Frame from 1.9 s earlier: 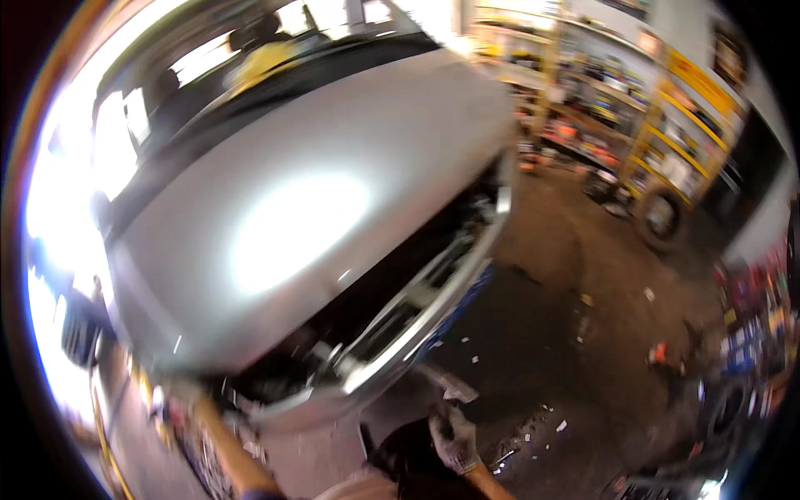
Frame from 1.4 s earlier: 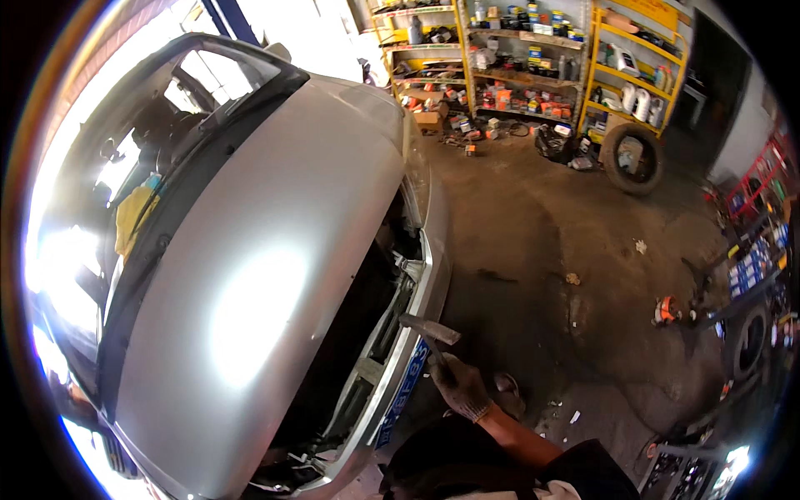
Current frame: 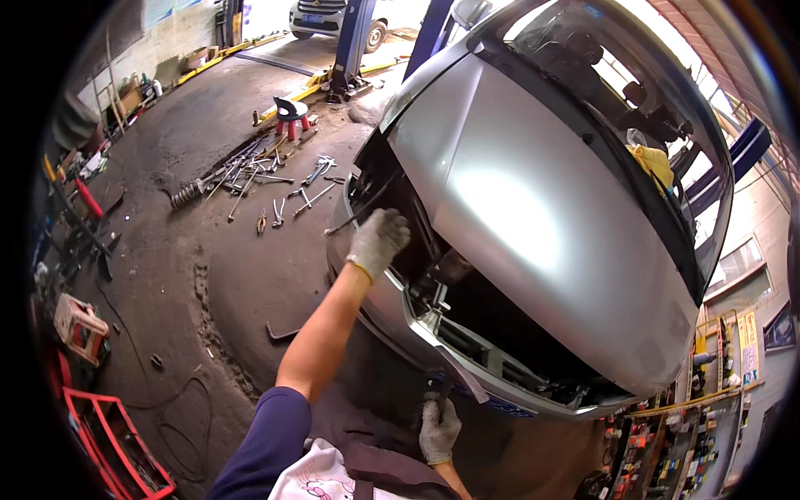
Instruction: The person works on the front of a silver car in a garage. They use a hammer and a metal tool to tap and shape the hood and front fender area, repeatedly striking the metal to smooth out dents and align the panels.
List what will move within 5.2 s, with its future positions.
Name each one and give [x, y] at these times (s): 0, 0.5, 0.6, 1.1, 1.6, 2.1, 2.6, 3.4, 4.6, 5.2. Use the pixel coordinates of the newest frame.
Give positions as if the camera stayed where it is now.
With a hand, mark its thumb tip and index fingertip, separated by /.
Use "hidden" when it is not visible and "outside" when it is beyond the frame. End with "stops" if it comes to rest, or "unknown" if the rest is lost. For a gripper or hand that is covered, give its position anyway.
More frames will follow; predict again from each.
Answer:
steel body hammer with long curved head: [450, 381] [382, 274] [390, 255] [380, 192] [368, 185] [364, 165] [365, 181] [359, 177] [361, 177] [335, 222]
left hand: [381, 211]/[394, 215] [377, 93]/[381, 92] [405, 84]/[409, 78] [420, 114]/[443, 112] stops
right hand: [429, 402]/[428, 398] [368, 292]/[365, 286] [370, 268]/[368, 261] [348, 187]/[354, 190] [333, 173]/[343, 176] [332, 152]/[337, 169] [330, 175]/[334, 185] [336, 169]/[329, 182] [338, 172]/[334, 185] [341, 186]/[338, 190]

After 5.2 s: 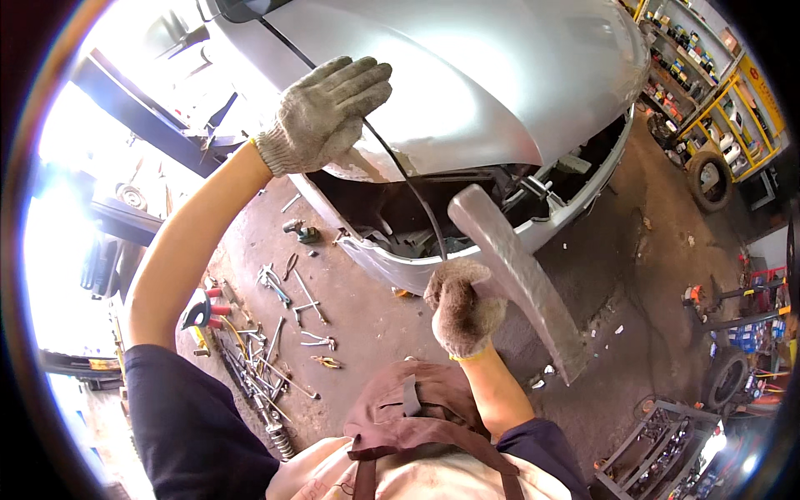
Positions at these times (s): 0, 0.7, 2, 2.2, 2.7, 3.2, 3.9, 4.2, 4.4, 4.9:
steel body hammer with long curved head: [495, 285] [486, 244] [465, 218] [501, 251] [469, 230] [490, 242] [553, 321] [567, 348] [549, 347] [523, 318]
left hand: [358, 118]/[382, 85] [331, 105]/[337, 72] [286, 145]/[332, 148] [289, 146]/[334, 148] [289, 148]/[332, 150] [295, 150]/[344, 147] [353, 161]/[360, 139] [371, 182]/[386, 146] [361, 175]/[381, 142] [320, 150]/[348, 127]
right hand: [437, 268]/[433, 274] [451, 271]/[452, 277] [455, 238]/[461, 227] [461, 250]/[467, 234] [459, 242]/[464, 233] [460, 239]/[463, 232] [534, 334]/[537, 339] [547, 366]/[546, 370] [532, 364]/[534, 368] [501, 337]/[499, 340]

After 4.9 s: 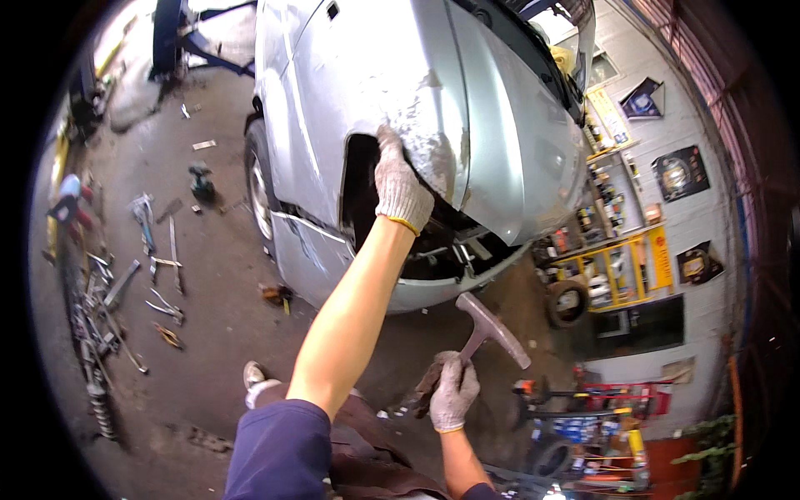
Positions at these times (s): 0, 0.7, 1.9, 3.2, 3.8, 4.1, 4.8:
steel body hammer with long curved head: [472, 345] [465, 266] [358, 214] [360, 168] [358, 176] [361, 194] [378, 190]
left hand: [385, 129]/[415, 131] [372, 149]/[381, 156] [464, 164]/[494, 152] [456, 160]/[505, 141] [456, 160]/[502, 151] [456, 155]/[501, 151] [464, 154]/[502, 145]
right hand: [452, 357]/[440, 360] [444, 288]/[433, 289] [350, 208]/[337, 204] [358, 171]/[346, 172] [359, 176]/[340, 176] [365, 186]/[351, 187] [376, 193]/[353, 188]

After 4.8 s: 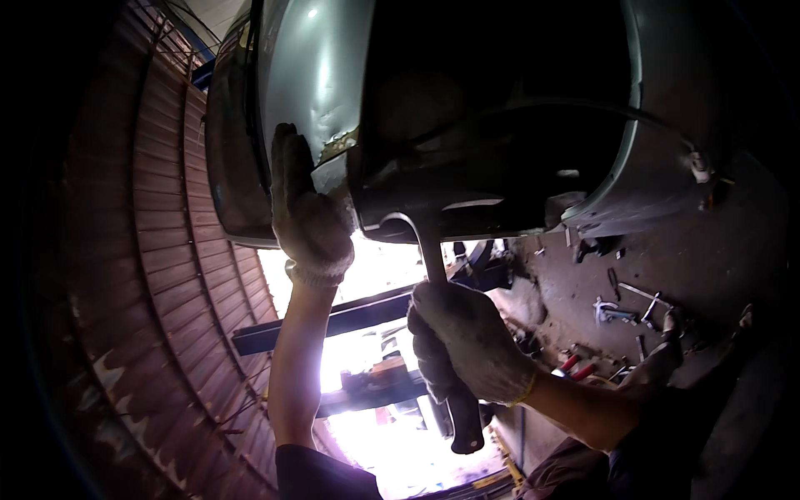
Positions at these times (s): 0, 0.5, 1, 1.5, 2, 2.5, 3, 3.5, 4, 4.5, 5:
steel body hammer with long curved head: [434, 265] [533, 293] [421, 185] [477, 146] [578, 52] [520, 161] [661, 88] [531, 152] [571, 174] [543, 230] [486, 210]
left hand: [341, 164]/[294, 133] [296, 226]/[286, 194] [347, 195]/[297, 194] [342, 180]/[307, 174] [338, 183]/[311, 170] [341, 184]/[320, 171] [342, 183]/[322, 169] [344, 182]/[322, 169] [362, 193]/[319, 170] [313, 207]/[299, 177] [322, 201]/[298, 177]
right hand: [424, 289]/[418, 326] [495, 344]/[504, 342] [433, 266]/[491, 238] [492, 232]/[533, 231] [551, 230]/[533, 217] [538, 227]/[551, 219] [524, 228]/[516, 200] [524, 231]/[533, 208] [552, 239]/[579, 265] [514, 278]/[531, 283] [481, 246]/[472, 231]

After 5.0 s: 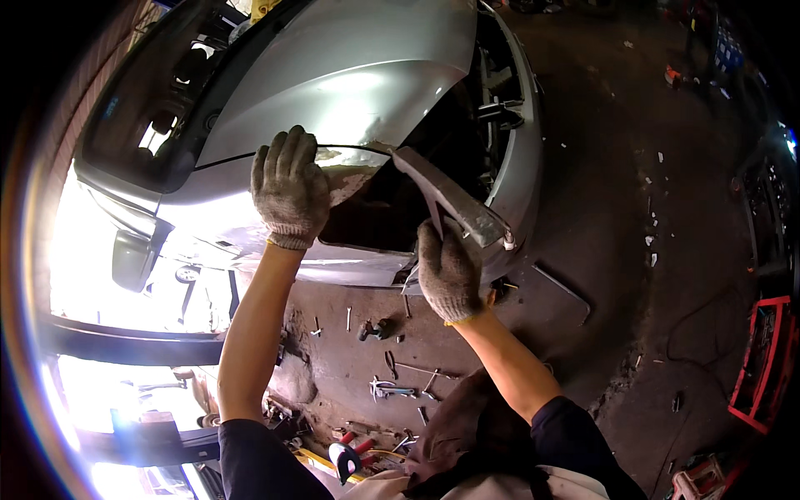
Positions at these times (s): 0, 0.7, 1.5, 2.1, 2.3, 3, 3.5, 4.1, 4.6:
steel body hammer with long curved head: [439, 212] [418, 202] [418, 229] [409, 222] [418, 248] [375, 230] [403, 228] [393, 234] [351, 253]
left hand: [314, 164]/[312, 136] [312, 161]/[315, 136] [314, 162]/[317, 137] [312, 158]/[316, 130] [319, 153]/[328, 122] [309, 165]/[305, 132] [345, 146]/[331, 99] [359, 157]/[331, 93] [353, 163]/[332, 107]
right hand: [422, 233]/[425, 221] [416, 224]/[430, 229] [407, 246]/[417, 238] [406, 240]/[412, 242] [411, 260]/[405, 278] [375, 241]/[362, 257] [392, 235]/[378, 249] [383, 249]/[381, 261] [355, 280]/[349, 287]

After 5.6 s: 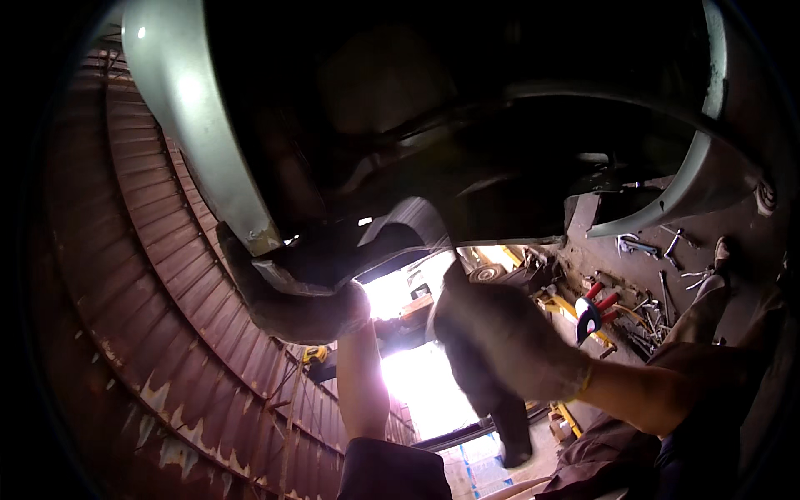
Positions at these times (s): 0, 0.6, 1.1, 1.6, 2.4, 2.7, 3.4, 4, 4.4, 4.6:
steel body hammer with long curved head: [452, 252] [527, 284] [398, 430] outside [680, 365] [721, 373] [124, 323] [399, 382] [395, 377] [371, 350]
left hand: [310, 247]/[235, 239] [319, 260]/[271, 243] [332, 253]/[291, 247] [318, 258]/[280, 253] [332, 252]/[284, 251] [434, 333]/[430, 249] [323, 194]/[334, 161] [302, 160]/[316, 143] [296, 179]/[315, 158] [310, 151]/[319, 138]
right hand: [456, 316]/[445, 343] [471, 355]/[494, 330] [468, 419]/[431, 414] [484, 381]/[532, 356] [618, 372]/[657, 347] [591, 373]/[653, 319] [150, 381]/[176, 331] [303, 415]/[310, 392] [312, 415]/[313, 386] [265, 374]/[281, 355]

